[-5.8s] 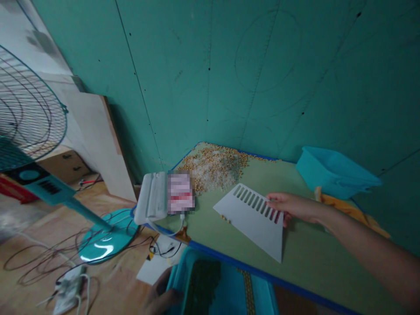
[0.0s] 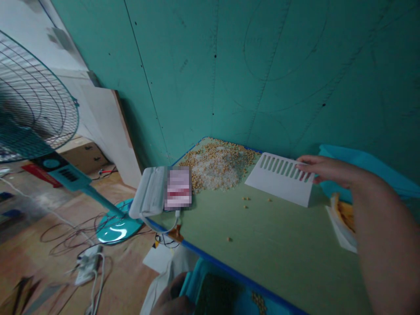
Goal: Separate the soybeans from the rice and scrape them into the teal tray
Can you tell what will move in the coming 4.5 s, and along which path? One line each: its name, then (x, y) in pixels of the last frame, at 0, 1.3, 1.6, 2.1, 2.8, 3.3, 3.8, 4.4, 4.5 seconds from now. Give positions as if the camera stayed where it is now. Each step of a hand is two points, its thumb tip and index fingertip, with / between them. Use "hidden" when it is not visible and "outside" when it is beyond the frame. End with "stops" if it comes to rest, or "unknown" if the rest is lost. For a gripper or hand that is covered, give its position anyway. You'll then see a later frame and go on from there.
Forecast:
white slotted plastic scraper: (281, 179) (268, 208) (264, 216) (260, 238) (258, 262) (258, 216) (244, 176) stops
teal tray with green beans and soybeans: (235, 294) (256, 312) (247, 314) outside outside (232, 308) (227, 307) (224, 305) (225, 305)
left hand: (190, 306)/(199, 278) (209, 296)/(215, 270) (201, 294)/(205, 269) (210, 298)/(214, 270) (207, 297)/(209, 272) (187, 304)/(193, 279) (181, 312)/(188, 290) (180, 309)/(187, 286) (181, 308)/(188, 285)
right hand: (296, 166)/(295, 170) (278, 197)/(282, 199) (275, 203)/(278, 206) (272, 220)/(278, 225) (271, 236)/(278, 244) (278, 201)/(278, 210) (265, 173)/(262, 173) stops

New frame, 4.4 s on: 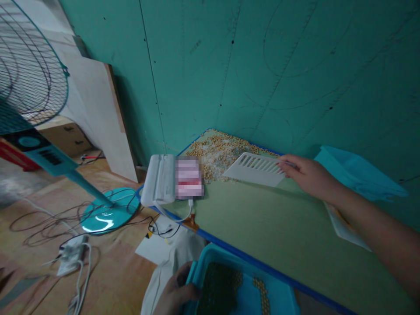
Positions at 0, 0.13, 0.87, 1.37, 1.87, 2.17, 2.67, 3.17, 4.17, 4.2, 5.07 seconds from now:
white slotted plastic scraper: (256, 170) (256, 170) (255, 172) (256, 172) (256, 176) (257, 177) (257, 175) (257, 176) (257, 179) (257, 178) (260, 201)
right hand: (278, 166)/(273, 166) (279, 166)/(273, 166) (280, 167)/(274, 166) (279, 167)/(273, 167) (283, 172)/(276, 171) (286, 174)/(278, 173) (285, 172)/(278, 171) (284, 173)/(276, 171) (285, 175)/(277, 174) (285, 175)/(277, 174) (298, 211)/(285, 209)

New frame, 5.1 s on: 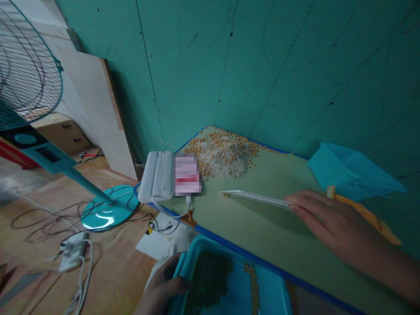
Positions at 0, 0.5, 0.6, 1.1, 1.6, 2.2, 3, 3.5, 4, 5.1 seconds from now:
white slotted plastic scraper: (257, 198) (251, 222) (249, 218) (241, 241) (238, 264) (255, 169) (225, 161) (228, 168) (232, 177) (243, 195)
teal tray with green beans and soybeans: (231, 282) (221, 282) (220, 282) (219, 284) (224, 287) stops
left hand: (188, 281)/(191, 260) (181, 271)/(185, 247) (180, 271)/(184, 246) (180, 271)/(184, 244) (185, 275)/(190, 249) (186, 280)/(188, 257) (181, 283)/(187, 260) (183, 284)/(189, 257) stops
right hand: (295, 208)/(282, 205) (318, 235)/(286, 233) (307, 232)/(283, 230) (311, 259)/(281, 255) (309, 281)/(285, 280) (288, 176)/(282, 174) (250, 161)/(243, 158) (257, 167)/(250, 165) (264, 177)/(256, 174) (278, 197)/(269, 194)

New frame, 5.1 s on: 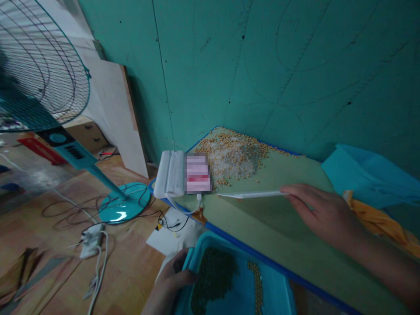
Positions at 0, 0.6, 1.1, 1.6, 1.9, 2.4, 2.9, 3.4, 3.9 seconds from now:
white slotted plastic scraper: (253, 194) (254, 221) (253, 252) (312, 202) (337, 222) (312, 243) (292, 187) (249, 175) (249, 181)
teal tray with green beans and soybeans: (235, 280) (235, 279) (238, 283) (285, 312) outside outside (267, 292) (252, 291) (247, 292)
left hand: (196, 274)/(199, 253) (198, 267)/(200, 247) (202, 266)/(207, 240) (244, 286)/(246, 260) (260, 284)/(260, 265) (257, 284)/(251, 253) (229, 282)/(229, 259) (212, 286)/(213, 263) (211, 283)/(211, 260)
right hand: (290, 197)/(280, 193) (322, 245)/(293, 239) (325, 284)/(296, 277) (381, 231)/(359, 224) (405, 251)/(384, 242) (394, 293)/(367, 287) (341, 201)/(330, 197) (281, 178)/(274, 176) (283, 184)/(274, 181)

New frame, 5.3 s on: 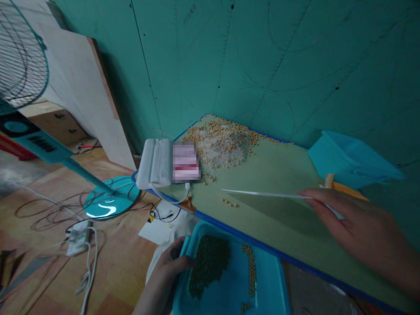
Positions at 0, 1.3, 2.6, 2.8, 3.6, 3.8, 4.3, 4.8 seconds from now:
white slotted plastic scraper: (268, 194) (261, 216) (237, 169) (235, 166) (243, 151) (239, 161) (267, 154) (295, 173)
teal tray with green beans and soybeans: (232, 273) (234, 274) (227, 254) (228, 254) (230, 254) (230, 255) (230, 257) (231, 258)
left hand: (198, 259)/(200, 237) (199, 259)/(200, 235) (190, 261)/(192, 243) (190, 260)/(192, 243) (192, 260)/(194, 243) (191, 260)/(193, 244) (192, 259)/(194, 242) (196, 258)/(196, 241)
right hand: (314, 207)/(302, 200) (322, 240)/(300, 229) (263, 172)/(260, 174) (263, 168)/(261, 170) (269, 155)/(267, 156) (269, 161)/(266, 163) (292, 156)/(289, 152) (318, 180)/(315, 174)

